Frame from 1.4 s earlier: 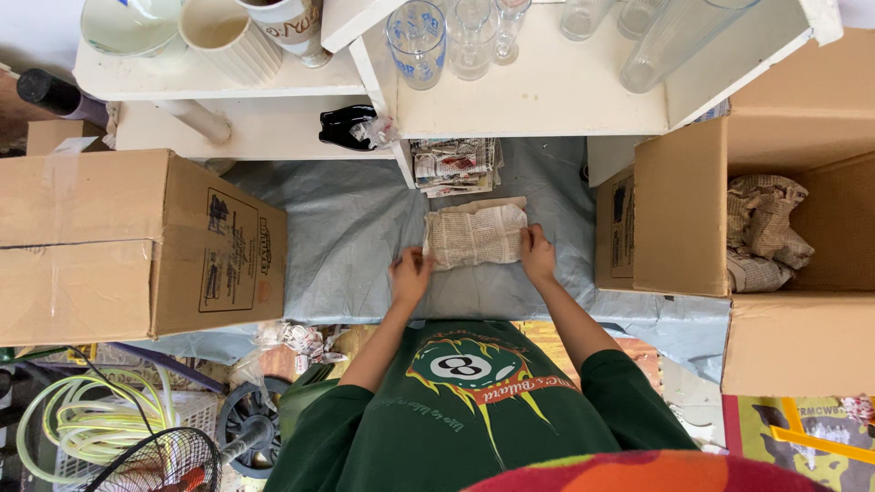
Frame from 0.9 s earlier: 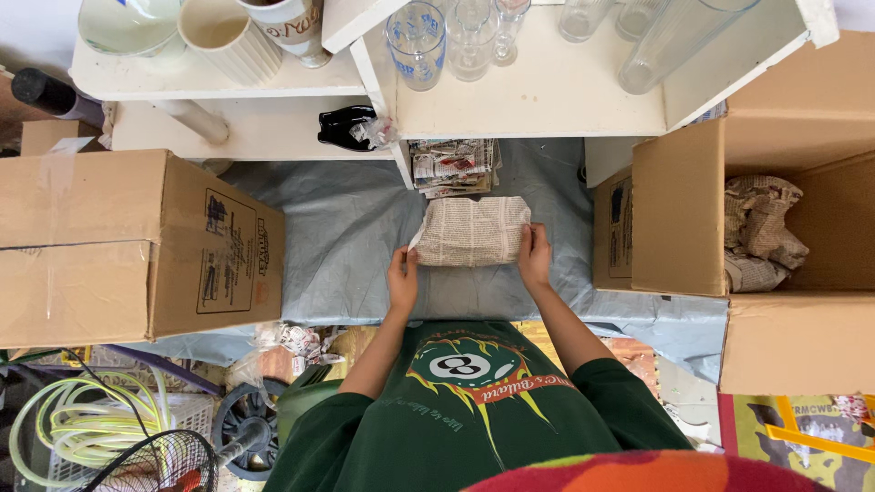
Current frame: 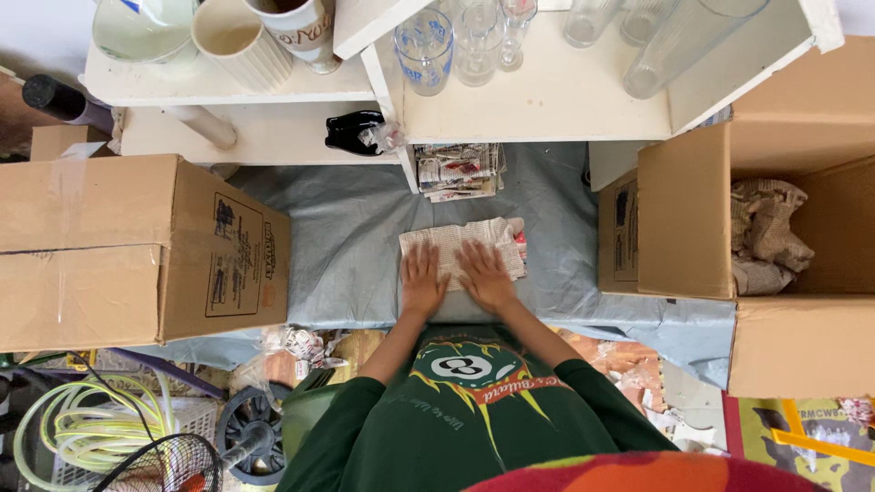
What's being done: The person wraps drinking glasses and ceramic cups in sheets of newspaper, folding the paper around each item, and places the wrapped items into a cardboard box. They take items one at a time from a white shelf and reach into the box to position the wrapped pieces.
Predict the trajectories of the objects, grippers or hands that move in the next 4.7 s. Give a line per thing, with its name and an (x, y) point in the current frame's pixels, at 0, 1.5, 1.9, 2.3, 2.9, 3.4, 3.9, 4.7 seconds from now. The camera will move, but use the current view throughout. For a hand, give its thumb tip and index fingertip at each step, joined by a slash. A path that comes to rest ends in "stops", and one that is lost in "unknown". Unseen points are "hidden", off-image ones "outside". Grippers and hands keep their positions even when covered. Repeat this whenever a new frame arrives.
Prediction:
folded newspaper sheet: (462, 253) (482, 250) (480, 261) (479, 259) (480, 254) (481, 255) (479, 253) (480, 265)
left hand: (451, 274)/(434, 242) (436, 269)/(434, 242) (462, 228)/(479, 234) (462, 258)/(455, 232) (459, 249)/(446, 224) (455, 250)/(440, 221) (458, 251)/(449, 225) (468, 257)/(459, 227)
right hand: (458, 273)/(458, 243) (477, 297)/(473, 286) (493, 279)/(488, 267) (497, 258)/(492, 260) (496, 254)/(492, 263) (498, 255)/(496, 248) (496, 257)/(512, 228) (482, 270)/(490, 260)

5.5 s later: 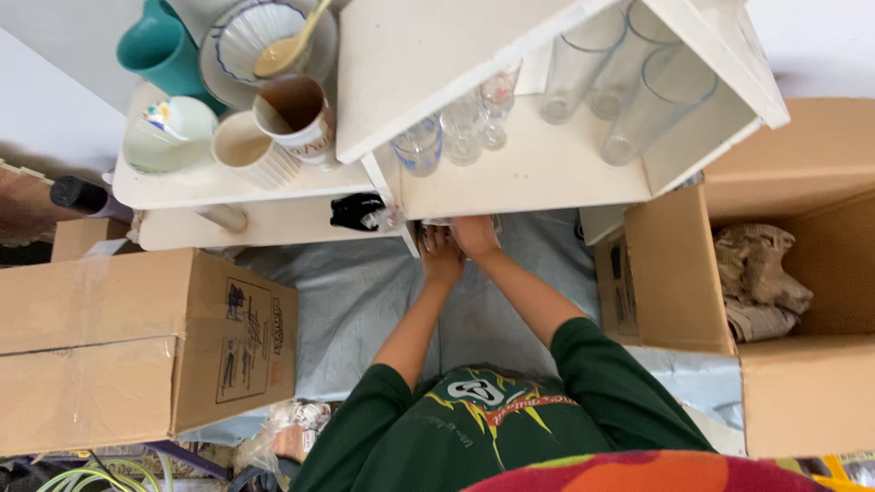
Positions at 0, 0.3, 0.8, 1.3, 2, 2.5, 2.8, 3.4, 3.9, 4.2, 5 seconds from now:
folded newspaper sheet: (448, 225) (454, 249) (450, 238) (456, 230) stops
crumpled newspaper sheet with color photos: hidden hidden hidden hidden (622, 296) (551, 290) (554, 302) (702, 262) (649, 298) (534, 287) (489, 290)
left hand: (464, 249)/(449, 220) (467, 269)/(447, 236) (461, 244)/(442, 217) (455, 258)/(448, 233) (688, 271)/(687, 261) (593, 281)/(583, 272) (576, 299)/(564, 289) (672, 248)/(657, 236) (619, 283)/(594, 250) (526, 300)/(522, 267) (450, 298)/(448, 292)
right hand: (447, 220)/(447, 201) (427, 236)/(426, 215) (458, 247)/(458, 222) (548, 346)/(553, 318) (699, 326)/(732, 326) (688, 317)/(701, 331) (687, 317)/(696, 329) (713, 303)/(718, 322) (643, 299)/(652, 260) (536, 286)/(538, 261) (510, 283)/(510, 272)

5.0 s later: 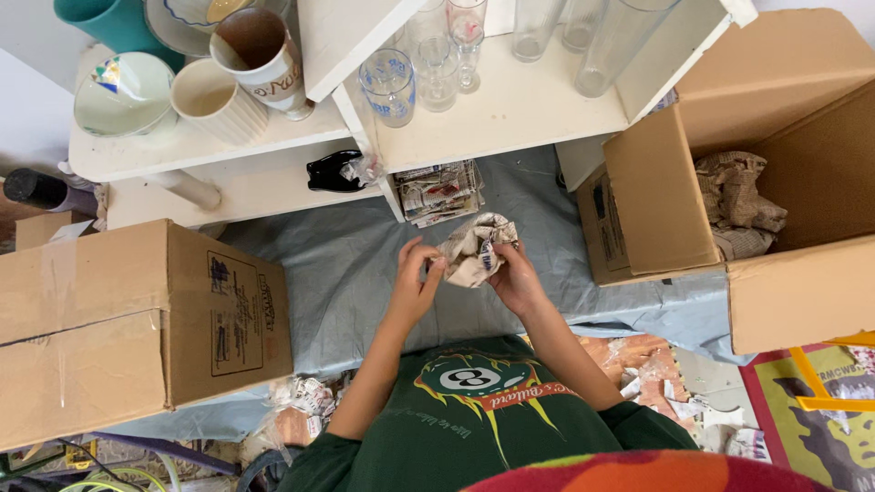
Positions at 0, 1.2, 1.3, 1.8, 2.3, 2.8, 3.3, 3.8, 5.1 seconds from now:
crumpled newspaper sheet with color photos: (477, 250) (449, 280) (445, 276) (461, 287) (467, 282) (469, 285) (469, 285) (474, 275) (470, 269)
small white and tan ceramic bowl: hidden hidden (456, 267) (456, 267) (463, 260) (417, 261) (192, 162) (159, 65) (134, 86)
left hand: (439, 264)/(437, 258) (431, 272)/(427, 266) (416, 269)/(410, 265) (413, 287)/(403, 274) (433, 282)/(425, 256) (408, 268)/(398, 250) (158, 174)/(146, 177) (114, 72)/(107, 67) (346, 201)/(312, 178)
right hand: (497, 243)/(496, 233) (460, 279)/(468, 270) (472, 268)/(481, 266) (506, 273)/(522, 257) (457, 276)/(462, 265) (428, 292)/(420, 284) (432, 264)/(423, 241) (504, 265)/(512, 236) (505, 247)/(503, 245)

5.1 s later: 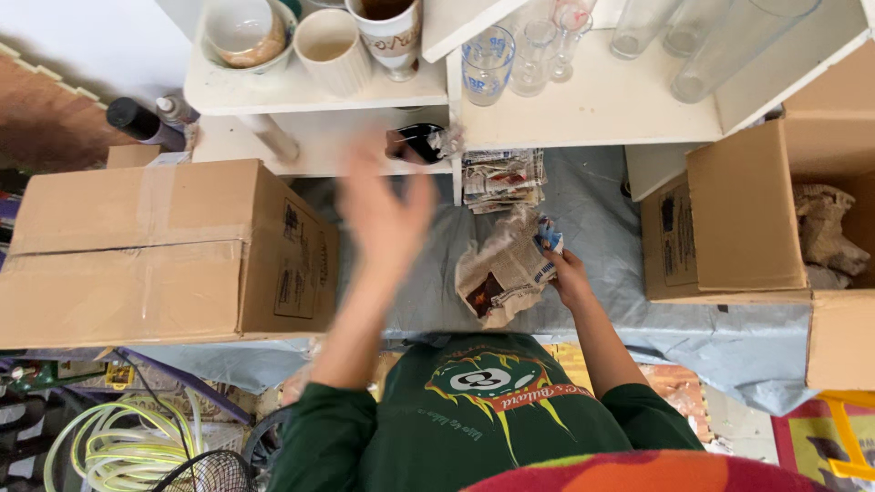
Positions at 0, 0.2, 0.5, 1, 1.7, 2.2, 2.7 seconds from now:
crumpled newspaper sheet with color photos: (506, 268) (509, 270) (491, 276) (486, 283) (485, 278) (476, 268) (483, 274)
left hand: (410, 175)/(383, 147) (494, 265)/(442, 235) (442, 253)/(433, 252) (476, 286)/(468, 254) (426, 323)/(441, 292) (429, 279)/(418, 292) (433, 275)/(424, 275)
right hand: (546, 251)/(543, 249) (546, 261)/(545, 252) (550, 276)/(564, 265) (495, 283)/(494, 256) (578, 300)/(556, 272) (538, 314)/(534, 271) (539, 270)/(543, 281)

